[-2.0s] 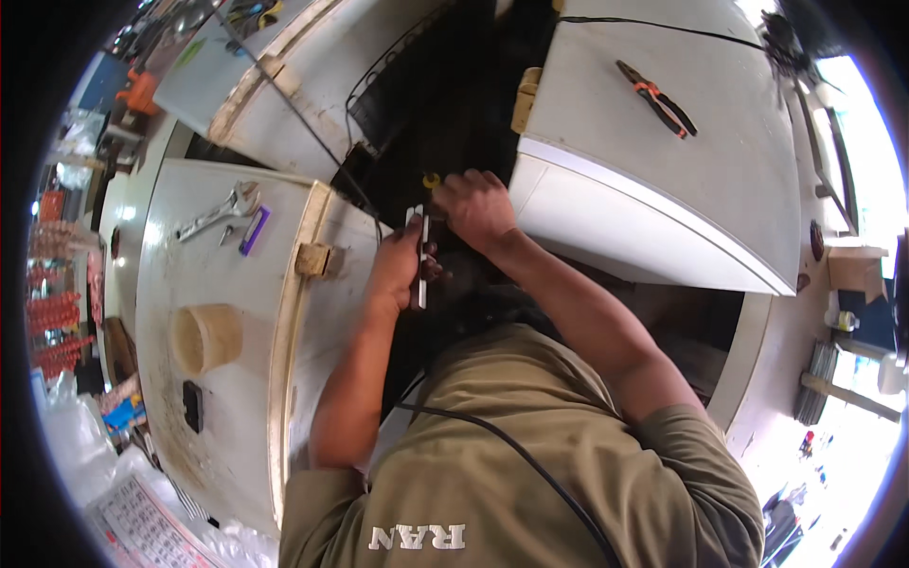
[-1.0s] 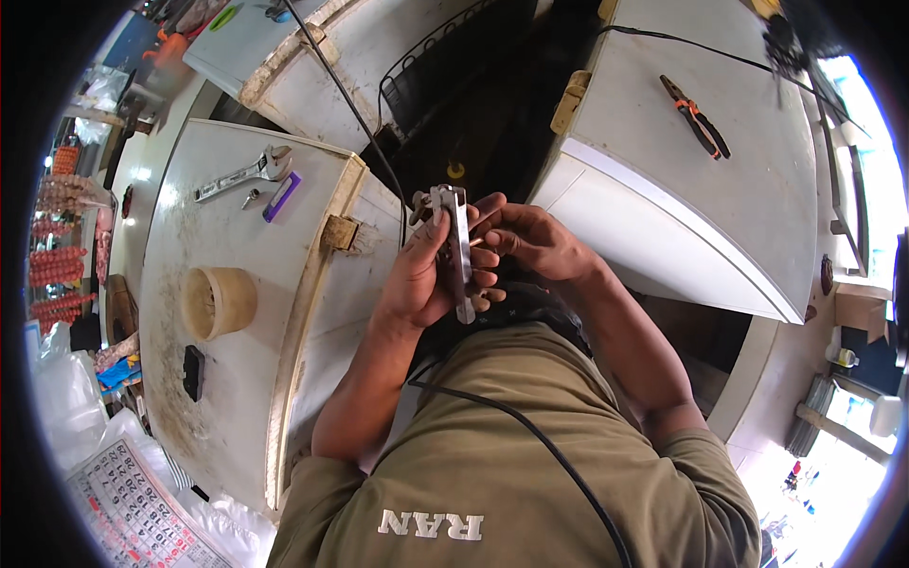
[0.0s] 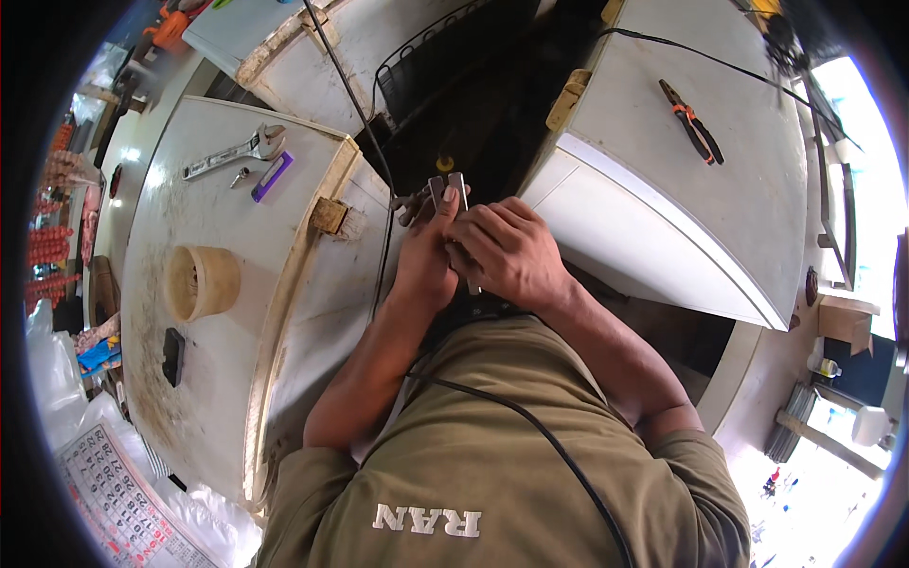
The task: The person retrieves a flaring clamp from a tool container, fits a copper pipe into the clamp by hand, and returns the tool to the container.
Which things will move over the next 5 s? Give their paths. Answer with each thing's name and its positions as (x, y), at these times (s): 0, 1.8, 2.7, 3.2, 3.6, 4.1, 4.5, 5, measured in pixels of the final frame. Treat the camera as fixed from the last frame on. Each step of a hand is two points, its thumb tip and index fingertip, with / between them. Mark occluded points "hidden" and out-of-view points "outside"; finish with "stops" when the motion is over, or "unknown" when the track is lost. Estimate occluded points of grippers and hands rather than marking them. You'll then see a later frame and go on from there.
silver flaring clamp: (456, 224) (489, 229) (491, 238) (459, 241) (447, 217) (459, 178) (445, 173) (520, 259)
left hand: (444, 189)/(462, 186) (483, 186)/(503, 190) (488, 192)/(508, 199) (456, 250)/(442, 238) (471, 212)/(461, 220) (465, 165)/(467, 184) (448, 162)/(456, 182) (504, 248)/(488, 228)
right hand: (462, 248)/(461, 228) (499, 207)/(480, 209) (501, 213)/(485, 215) (526, 191)/(519, 168) (483, 213)/(478, 190) (481, 168)/(481, 137) (468, 156)/(478, 164) (520, 229)/(525, 278)

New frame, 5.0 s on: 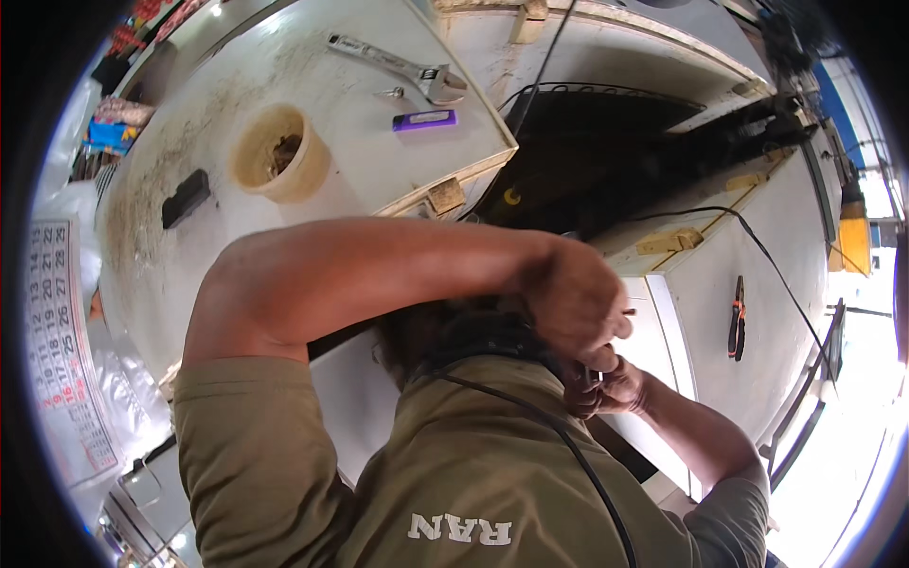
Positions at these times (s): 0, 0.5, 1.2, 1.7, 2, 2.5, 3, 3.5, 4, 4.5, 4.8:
silver flaring clamp: (596, 366) (490, 279) (519, 249) (575, 255) (561, 254) (549, 249) (528, 236) (508, 236) (525, 242) (554, 275) (556, 257)
small steel swaging punch: (391, 94) (391, 94) (554, 244) (594, 262) (577, 261) (561, 251) (541, 240) (530, 228) (542, 239) (562, 249) (573, 255)
silver adjustable wrench: (399, 68) (399, 68) (399, 68) (399, 68) (399, 68) (399, 68) (399, 68) (395, 58) (566, 274) (582, 285) (768, 405)
left hand: (588, 349)/(590, 328) (493, 221)/(514, 238) (530, 263)/(534, 242) (584, 265)/(586, 255) (568, 265)/(571, 251) (557, 258)/(557, 242) (536, 250)/(536, 242) (521, 236)/(514, 238) (537, 245)/(532, 245) (576, 255)/(568, 256) (573, 260)/(565, 257)
right hand: (602, 340)/(577, 375) (452, 83)/(456, 69) (558, 247)/(563, 228) (598, 271)/(610, 253) (586, 269)/(595, 254) (572, 259)/(584, 244) (542, 242)/(553, 221) (405, 77)/(427, 52) (561, 314)/(571, 305) (580, 331)/(590, 338) (718, 416)/(704, 374)

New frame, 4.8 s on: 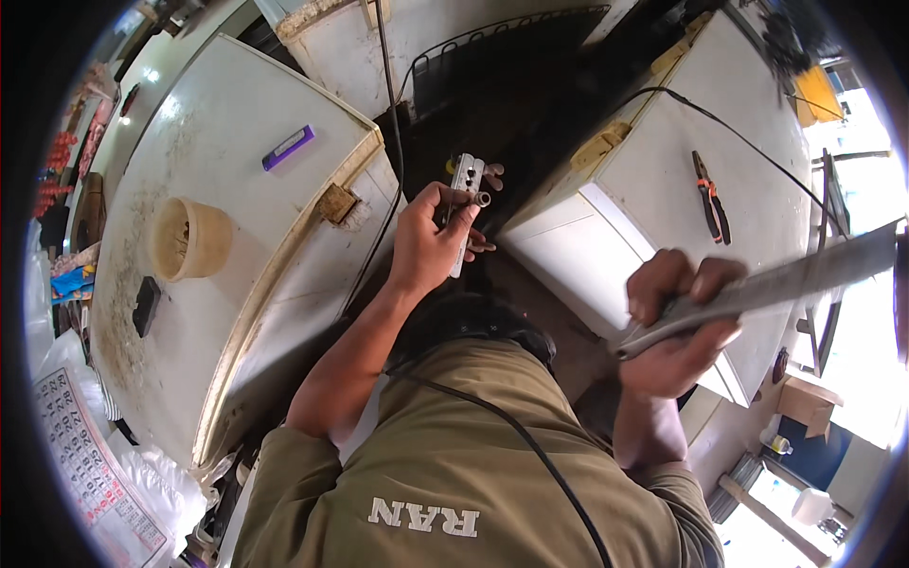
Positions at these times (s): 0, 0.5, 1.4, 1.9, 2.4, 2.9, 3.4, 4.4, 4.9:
silver flaring clamp: (463, 207) (471, 197) (459, 183) (474, 183) (471, 177) (453, 175) (442, 175) (437, 185) (515, 105)
small steel swaging punch: (481, 199) (488, 192) (477, 181) (492, 182) (494, 183) (470, 178) (464, 189) (435, 198) (544, 82)
silver adjustable wrench: (760, 291) (535, 222) (611, 220) (775, 343) (538, 236) (553, 237) (595, 216) (244, 118) (244, 118)
left hand: (481, 203)/(473, 204) (478, 193)/(471, 196) (473, 182)/(466, 182) (493, 185)/(486, 186) (488, 186)/(482, 186) (467, 184)/(462, 177) (454, 189)/(439, 167) (420, 170)/(442, 157) (503, 102)/(512, 77)
right hand: (691, 325)/(662, 275) (553, 287)/(555, 286) (611, 276)/(603, 268) (684, 294)/(667, 291) (570, 293)/(567, 285) (554, 278)/(554, 279) (577, 235)/(564, 260) (321, 79)/(344, 63) (517, 125)/(483, 156)

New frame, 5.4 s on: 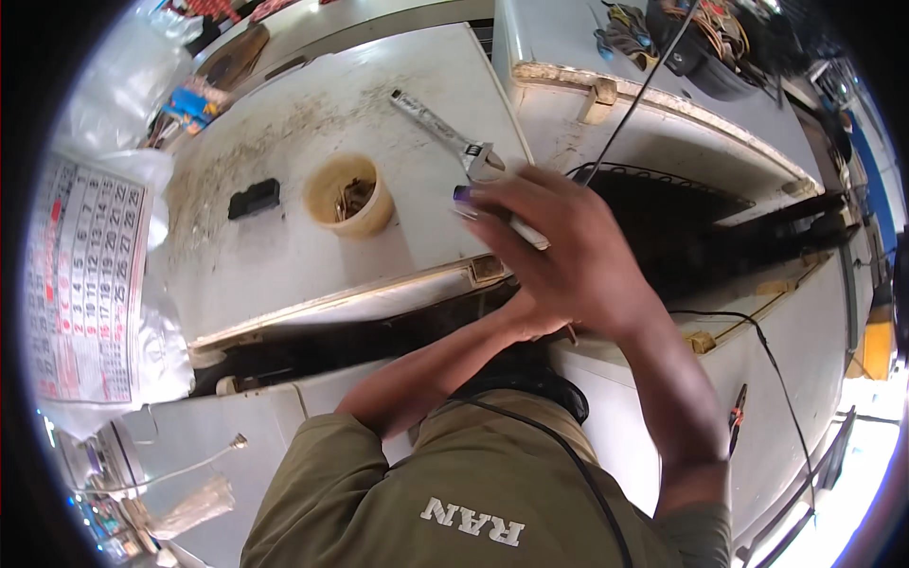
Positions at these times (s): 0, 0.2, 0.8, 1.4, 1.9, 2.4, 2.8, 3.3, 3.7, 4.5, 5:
silver flaring clamp: (565, 337) (529, 351) (607, 329) (589, 307) (540, 330) (558, 327) (554, 302) (558, 340) (576, 337) (616, 319) (613, 319)
short copper pipe: hidden hidden hidden (663, 282) (627, 303) (590, 324) (561, 340) (586, 310) (600, 292) (669, 294) (672, 340)
small steel swaging punch: (466, 214) (352, 188) hidden hidden hidden hidden hidden hidden hidden hidden hidden
left hand: (597, 265)/(599, 264) (579, 297)/(582, 309) (619, 332)/(603, 315) (607, 250)/(610, 281) (533, 268)/(568, 294) (557, 283)/(587, 290) (563, 258)/(583, 260) (568, 292)/(590, 323) (596, 314)/(601, 319) (616, 338)/(610, 317) (609, 343)/(592, 310)
right hand: (478, 230)/(481, 211) (357, 193)/(368, 160) (592, 355)/(602, 347) (658, 271)/(659, 243) (565, 323)/(554, 311) (580, 323)/(574, 306) (573, 353)/(556, 369) (562, 349)/(558, 322) (602, 300)/(606, 292) (639, 298)/(625, 306) (650, 327)/(618, 315)

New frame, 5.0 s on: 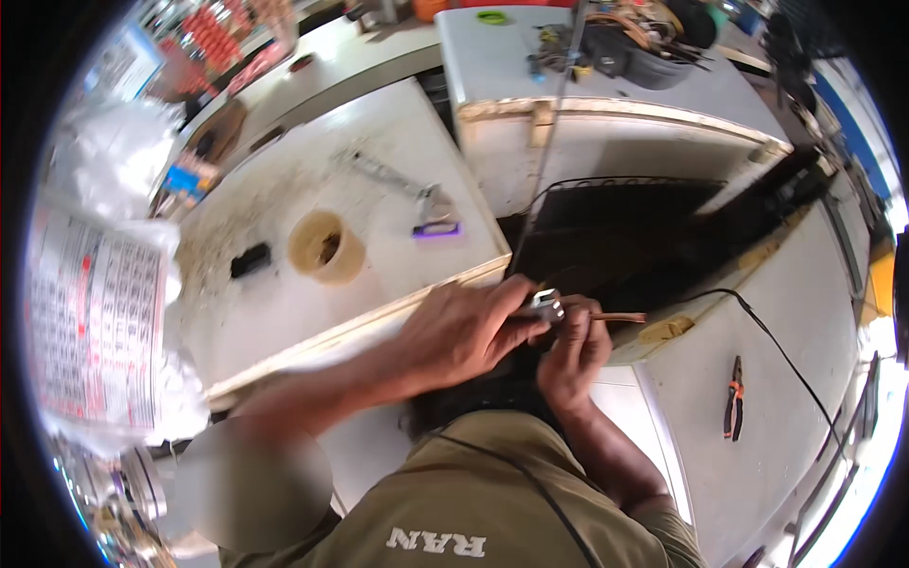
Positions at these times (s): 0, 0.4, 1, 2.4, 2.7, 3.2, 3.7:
silver flaring clamp: (540, 307) (536, 316) (501, 301) hidden hidden hidden hidden
short copper pipe: (608, 317) (602, 275) (569, 310) (722, 382) (649, 309) (410, 290) (401, 260)
orange and black pliers: (734, 398) (734, 398) (734, 398) (734, 398) (734, 398) (739, 379) (724, 375)
left hand: (540, 328)/(520, 303) (531, 324)/(526, 299) (520, 334)/(505, 303) (698, 163)/(700, 162) (654, 312)/(655, 321) (427, 286)/(423, 298) (413, 266)/(405, 276)
right hand: (581, 308)/(552, 305) (562, 292)/(535, 297) (553, 295)/(530, 283) (704, 388)/(692, 394) (658, 364)/(674, 352) (731, 385)/(740, 373) (726, 383)/(717, 378)

